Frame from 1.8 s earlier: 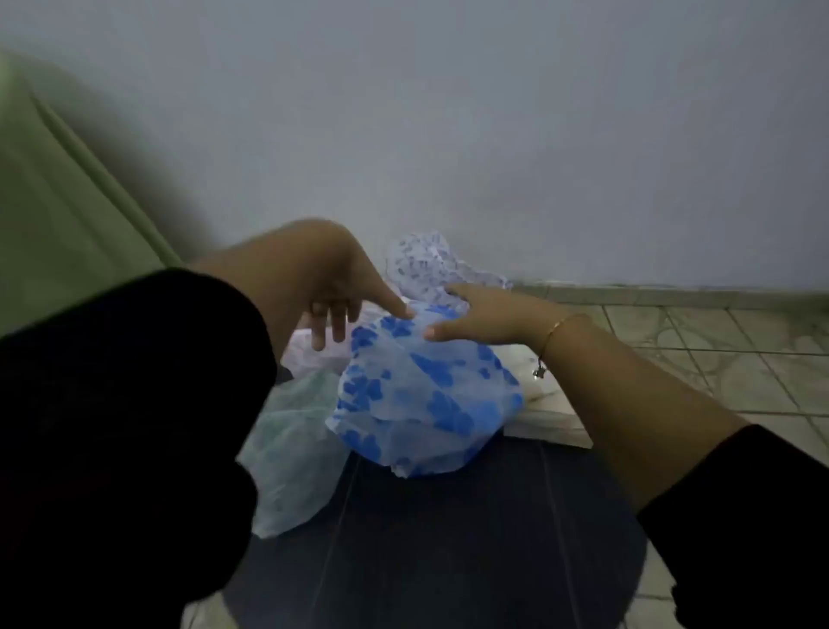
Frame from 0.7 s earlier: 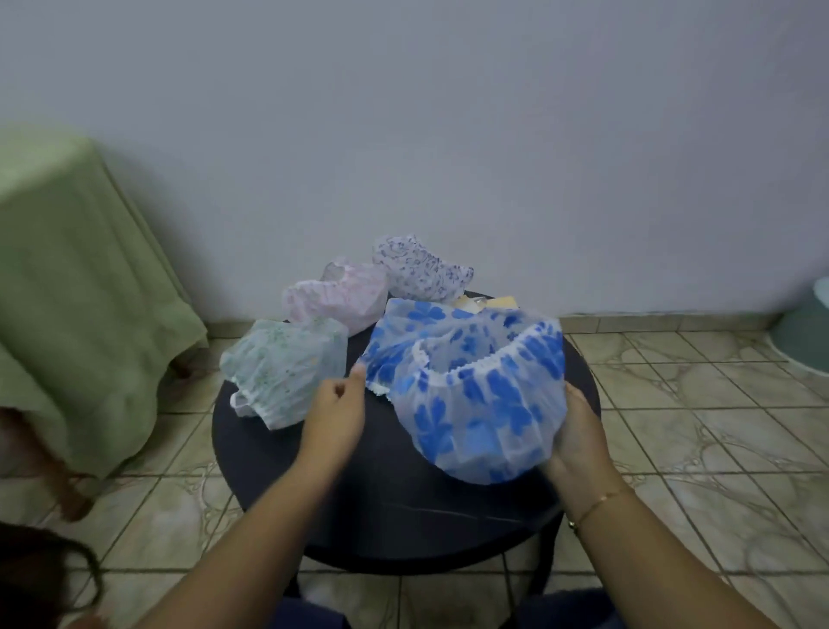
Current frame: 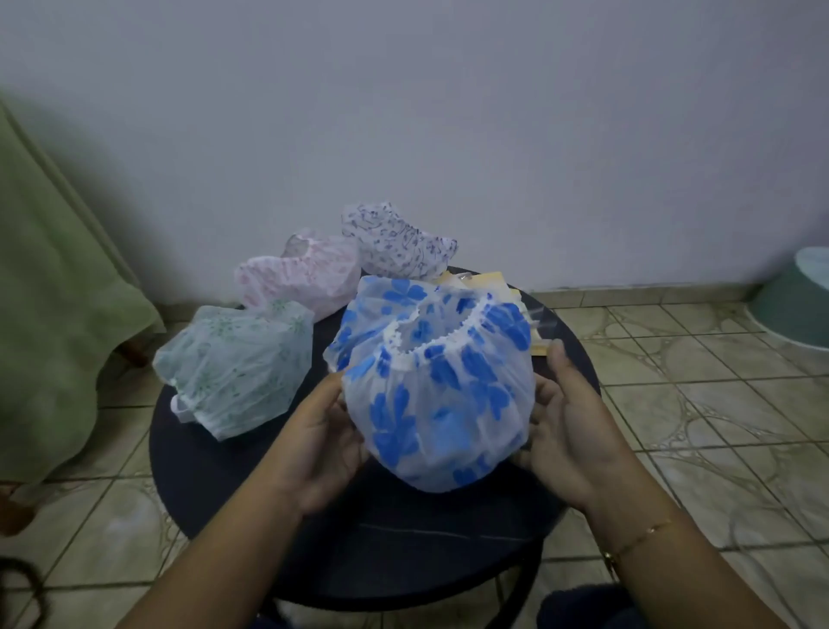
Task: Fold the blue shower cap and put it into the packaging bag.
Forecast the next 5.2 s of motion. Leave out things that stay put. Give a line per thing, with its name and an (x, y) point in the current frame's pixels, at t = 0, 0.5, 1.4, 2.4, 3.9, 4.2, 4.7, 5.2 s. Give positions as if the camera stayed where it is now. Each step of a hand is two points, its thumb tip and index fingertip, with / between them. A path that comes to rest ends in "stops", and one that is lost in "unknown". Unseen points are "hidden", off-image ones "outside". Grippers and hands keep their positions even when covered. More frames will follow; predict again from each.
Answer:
blue floral shower cap: (440, 396) (429, 405) (443, 434) (445, 487) (463, 549) (451, 540) (438, 539) (441, 545)
left hand: (372, 370)/(399, 361) (374, 385)/(381, 347) (316, 403)/(305, 438) (371, 373)/(357, 406) (408, 394)/(386, 379) (393, 394)/(378, 426) (358, 391)/(356, 405) (380, 386)/(376, 404)
right hand: (548, 342)/(494, 366) (484, 373)/(456, 372) (568, 413)/(570, 411) (538, 395)/(543, 395) (520, 424)/(520, 387) (516, 407)/(518, 417) (512, 408)/(511, 441) (505, 408)/(529, 439)

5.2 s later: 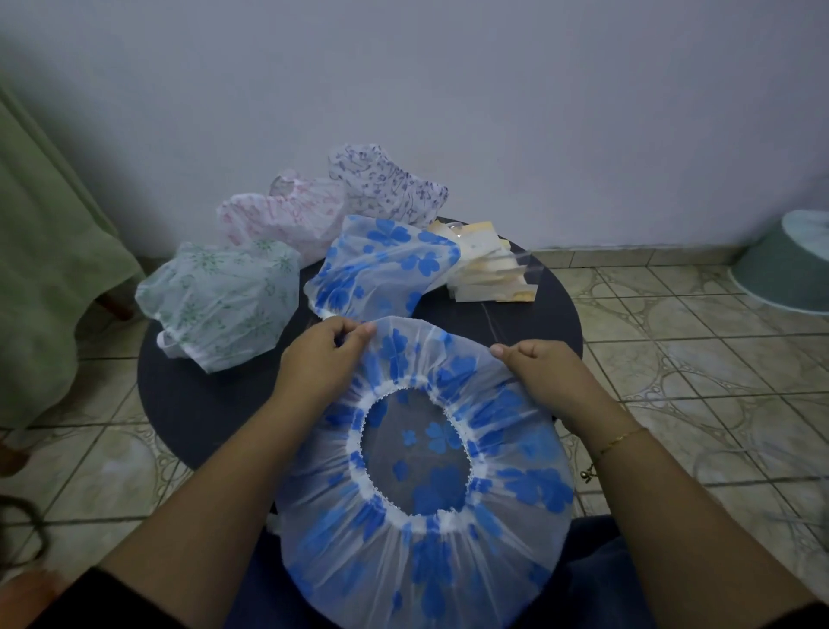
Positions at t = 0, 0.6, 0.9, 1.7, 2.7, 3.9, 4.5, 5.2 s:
blue floral shower cap: (425, 467) (442, 462) (437, 451) (452, 418) (458, 407) (459, 428) (449, 428) (448, 427)
left hand: (367, 322)/(363, 341) (353, 322)/(353, 349) (323, 338)/(337, 335) (324, 358)/(323, 329) (417, 409)/(399, 375) (417, 391)/(408, 384) (420, 402)/(407, 348) (314, 422)/(364, 426)
right hand: (489, 344)/(511, 372) (500, 324)/(509, 359) (498, 339)/(509, 369) (509, 363)/(524, 332) (531, 335)/(546, 329) (494, 361)/(500, 334) (468, 381)/(480, 343) (575, 397)/(540, 378)

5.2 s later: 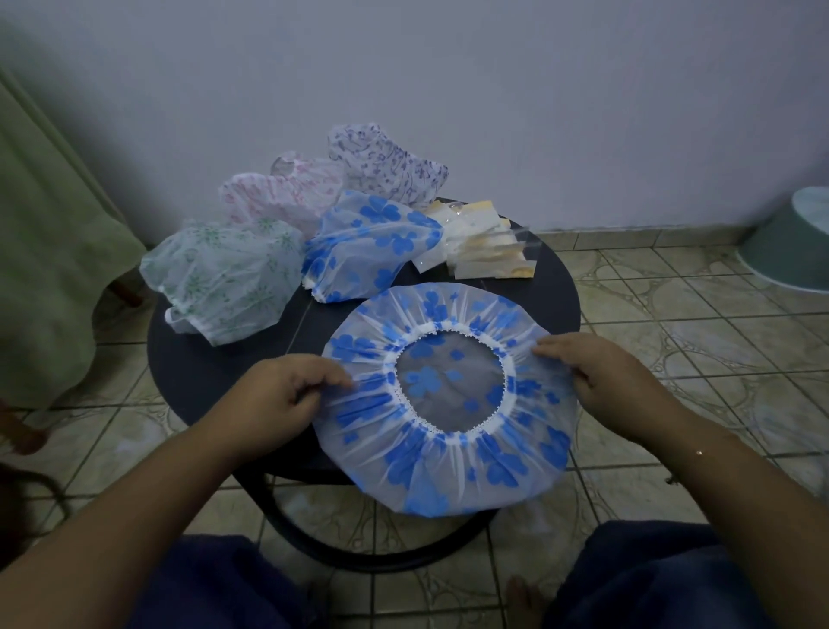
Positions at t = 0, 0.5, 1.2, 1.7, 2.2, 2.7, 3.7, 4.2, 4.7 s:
blue floral shower cap: (446, 396) (439, 389) (435, 326) (426, 345) (437, 337) (437, 336) (432, 348) (427, 343) (416, 342)
left hand: (316, 390)/(363, 392) (303, 438)/(355, 397) (331, 364)/(334, 389) (327, 349)/(313, 372) (426, 353)/(432, 345) (409, 351)/(391, 308) (392, 347)/(384, 306) (397, 345)/(410, 315) (388, 357)/(377, 316)
right hand: (570, 367)/(536, 349) (544, 432)/(527, 370) (530, 326)/(552, 354) (524, 332)/(544, 322) (455, 328)/(450, 301) (479, 325)/(484, 298) (491, 308)/(498, 317) (462, 310)/(466, 300) (441, 349)/(449, 309)

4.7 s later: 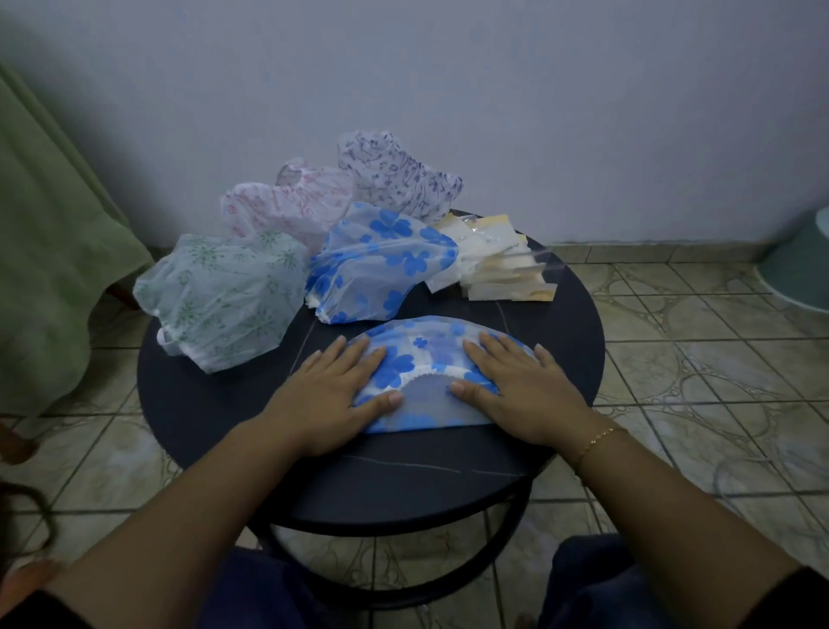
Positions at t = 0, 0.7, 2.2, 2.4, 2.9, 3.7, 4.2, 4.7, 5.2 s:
blue floral shower cap: (427, 372) (424, 398) (438, 391) (437, 389) (436, 389) (436, 382) (440, 372) stops
left hand: (397, 393)/(386, 341) (390, 429)/(372, 426) (465, 469)/(459, 455) (455, 461)/(453, 427) (438, 463)/(445, 430) (457, 467)/(452, 467) (441, 430)/(435, 426) (424, 419)/(425, 413) (413, 429)/(426, 421)
right hand: (455, 383)/(463, 335) (464, 351)/(481, 326) (489, 464)/(498, 445) (485, 455)/(501, 438) (490, 459)/(487, 451) (475, 506)/(486, 463) (488, 422)/(507, 423) (481, 413)/(501, 422) (494, 430)/(484, 437)

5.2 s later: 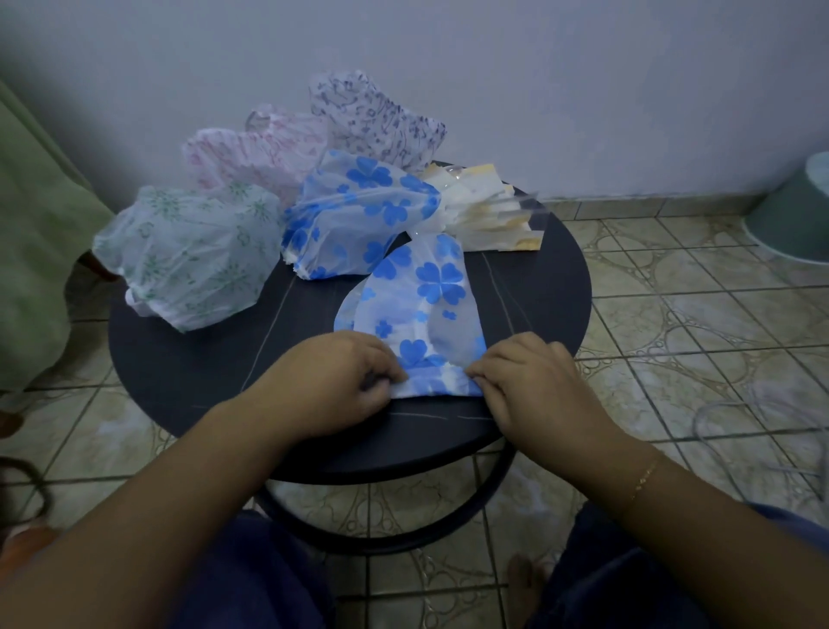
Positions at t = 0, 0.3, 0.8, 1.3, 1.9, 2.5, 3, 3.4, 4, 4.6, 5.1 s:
blue floral shower cap: (417, 322) (417, 318) (422, 312) (425, 311) (422, 311) (416, 307) (414, 305) (417, 302) (419, 312) stops
left hand: (397, 379)/(410, 371) (407, 380)/(408, 369) (398, 345)/(390, 354) (396, 360)/(404, 344) (411, 366)/(405, 335) (394, 322)/(389, 329) (383, 331)/(420, 310) (424, 344)/(418, 310) (406, 321)/(395, 326) (402, 317)/(411, 310) (400, 320)/(407, 319)
right hand: (479, 376)/(469, 385) (464, 380)/(457, 352) (464, 344)/(473, 344) (466, 347)/(462, 344) (457, 369)/(455, 340) (461, 324)/(475, 322) (456, 318)/(439, 313) (449, 348)/(439, 314) (448, 321)/(450, 322) (446, 313)/(442, 302) (449, 314)/(434, 304)

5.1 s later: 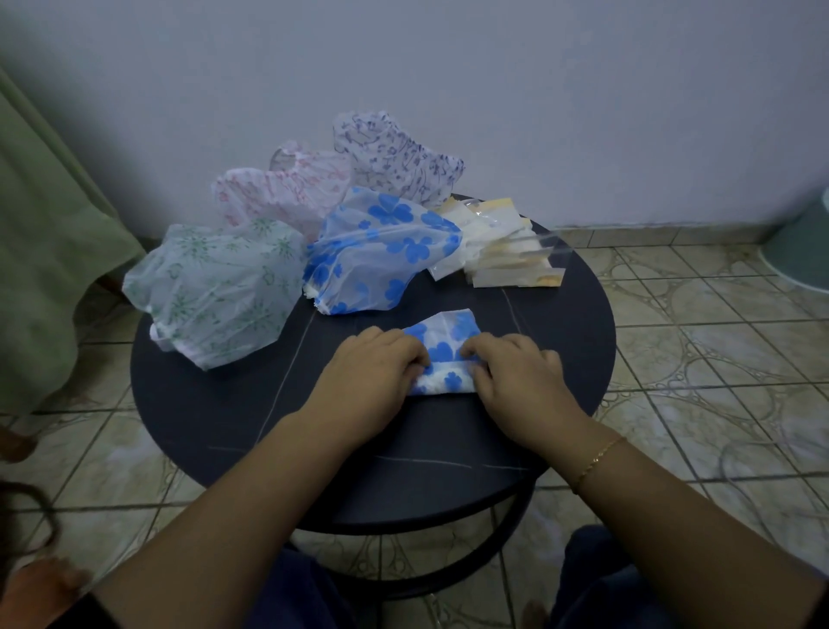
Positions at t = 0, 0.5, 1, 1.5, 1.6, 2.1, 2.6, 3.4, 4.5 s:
blue floral shower cap: (442, 355) (444, 353) (447, 360) (450, 366) (450, 365) (451, 358) (450, 361) (440, 343) (422, 343)
left hand: (421, 360)/(428, 358) (439, 388)/(445, 354) (436, 391)/(447, 361) (432, 394)/(451, 369) (432, 393)/(452, 369) (439, 385)/(443, 354) (435, 358)/(427, 346) (423, 330)/(405, 330) (427, 366)/(425, 308)
right hand: (472, 354)/(455, 342) (472, 338)/(460, 333) (484, 311)/(479, 324) (481, 318)/(480, 325) (484, 321)/(482, 316) (463, 397)/(457, 357) (473, 348)/(486, 343) (460, 332)/(460, 318) (441, 354)/(436, 310)

